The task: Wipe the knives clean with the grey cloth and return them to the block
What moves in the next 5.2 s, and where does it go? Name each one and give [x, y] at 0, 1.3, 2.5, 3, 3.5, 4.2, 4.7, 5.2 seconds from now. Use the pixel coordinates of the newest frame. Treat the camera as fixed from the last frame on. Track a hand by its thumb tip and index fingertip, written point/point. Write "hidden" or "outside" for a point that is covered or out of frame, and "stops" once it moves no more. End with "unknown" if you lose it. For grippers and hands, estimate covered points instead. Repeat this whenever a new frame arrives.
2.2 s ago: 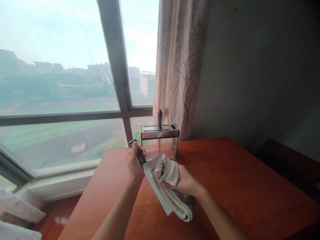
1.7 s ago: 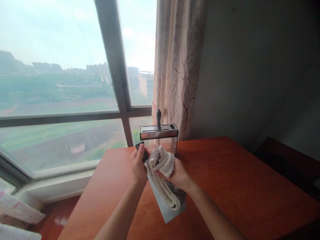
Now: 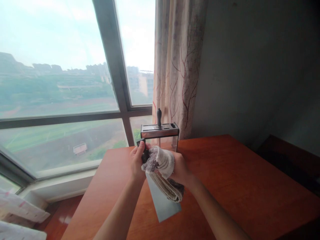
steel cleaver with black handle: [157, 187] [147, 177] [155, 159] [149, 161] [148, 159] [163, 159] [167, 158] [182, 158]
folded grey cloth: [163, 173] [167, 188] [182, 170] [178, 173] [173, 176] [191, 163] [194, 165] [188, 166]
left hand: [143, 143]/[148, 149] [132, 140]/[139, 145] [132, 146]/[133, 153] [124, 153]/[123, 162] [126, 153]/[122, 162] [144, 158]/[151, 162] [148, 158]/[153, 164] [164, 166]/[169, 167]
right hand: [158, 172]/[157, 155] [156, 184]/[154, 174] [185, 158]/[184, 155] unknown

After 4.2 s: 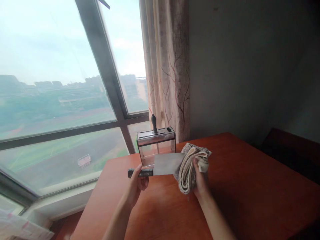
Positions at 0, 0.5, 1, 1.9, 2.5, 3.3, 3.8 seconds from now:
steel cleaver with black handle: [162, 165] [166, 163] [180, 162] [184, 163] [173, 161] [162, 163] [157, 160]
folded grey cloth: [191, 167] [194, 168] [187, 171] [190, 170] [188, 171] [191, 166] [180, 166]
left hand: [142, 166]/[150, 170] [146, 166]/[152, 172] [163, 173]/[168, 173] [170, 178]/[172, 174] [154, 171]/[158, 169] [144, 166]/[151, 167] [141, 166]/[147, 166]
right hand: [194, 160]/[194, 155] [204, 160]/[194, 156] [192, 163]/[183, 161] [199, 162]/[188, 159] [191, 166]/[189, 163] [192, 165]/[191, 159] [174, 172]/[176, 159]

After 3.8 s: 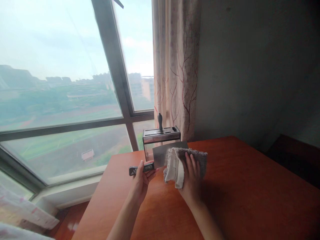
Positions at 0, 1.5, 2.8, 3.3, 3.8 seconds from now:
steel cleaver with black handle: [161, 158] [169, 165] [169, 164] [169, 163] [166, 159]
folded grey cloth: [184, 166] [173, 173] [181, 166] [183, 164] hidden
left hand: [145, 162]/[151, 163] [155, 167]/[160, 168] [154, 167]/[159, 167] [154, 168]/[159, 167] [151, 166]/[156, 164]
right hand: [177, 171]/[180, 158] [168, 181]/[162, 168] [177, 172]/[171, 160] [179, 172]/[174, 158] unknown

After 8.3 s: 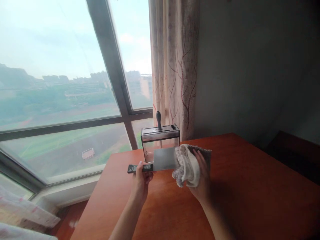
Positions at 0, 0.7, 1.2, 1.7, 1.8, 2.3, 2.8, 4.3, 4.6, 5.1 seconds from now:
steel cleaver with black handle: [162, 161] [170, 164] [168, 159] [175, 158] [177, 159] [190, 163] [193, 156] [200, 155] [200, 155] [190, 161]
folded grey cloth: [190, 165] [184, 166] [201, 163] [188, 183] [187, 175] [213, 166] [194, 170] [190, 171] [189, 167] [169, 167]
left hand: [144, 163]/[148, 168] [155, 166]/[158, 171] [150, 163]/[154, 167] [157, 168]/[162, 170] [165, 171]/[168, 173] [169, 176]/[173, 174] [177, 180]/[178, 174] [174, 181]/[170, 186] [180, 189]/[179, 181] [162, 175]/[161, 163]
right hand: [185, 172]/[187, 157] [180, 173]/[176, 159] [198, 167]/[201, 161] [194, 170]/[190, 167] [192, 167]/[188, 165] [218, 161]/[214, 158] [200, 164]/[194, 161] [194, 166]/[192, 163] [193, 163]/[189, 160] [175, 170]/[172, 164]

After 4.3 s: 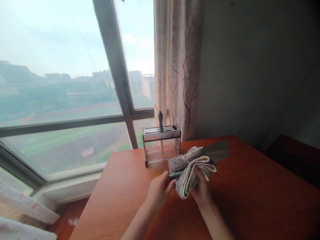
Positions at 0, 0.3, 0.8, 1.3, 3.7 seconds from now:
steel cleaver with black handle: [201, 156] [201, 156] [191, 162] [165, 163] [156, 181]
folded grey cloth: [190, 171] [189, 168] [170, 167] [143, 165] hidden
left hand: [175, 181]/[170, 186] [180, 189]/[180, 181] [163, 174]/[162, 163] [134, 161]/[135, 154] unknown
right hand: [195, 167]/[193, 164] [194, 163]/[190, 161] [176, 170]/[173, 164] [180, 168]/[175, 166] [166, 192]/[166, 204]

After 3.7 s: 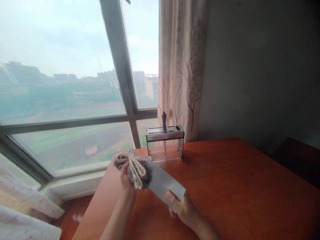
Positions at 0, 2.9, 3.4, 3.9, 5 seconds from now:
folded grey cloth: hidden [117, 182] [129, 175] [142, 169] [137, 168]
right hand: [168, 192]/[168, 204] [180, 184]/[177, 190] [175, 186]/[173, 185] [166, 200]/[162, 197] [166, 199]/[167, 209]

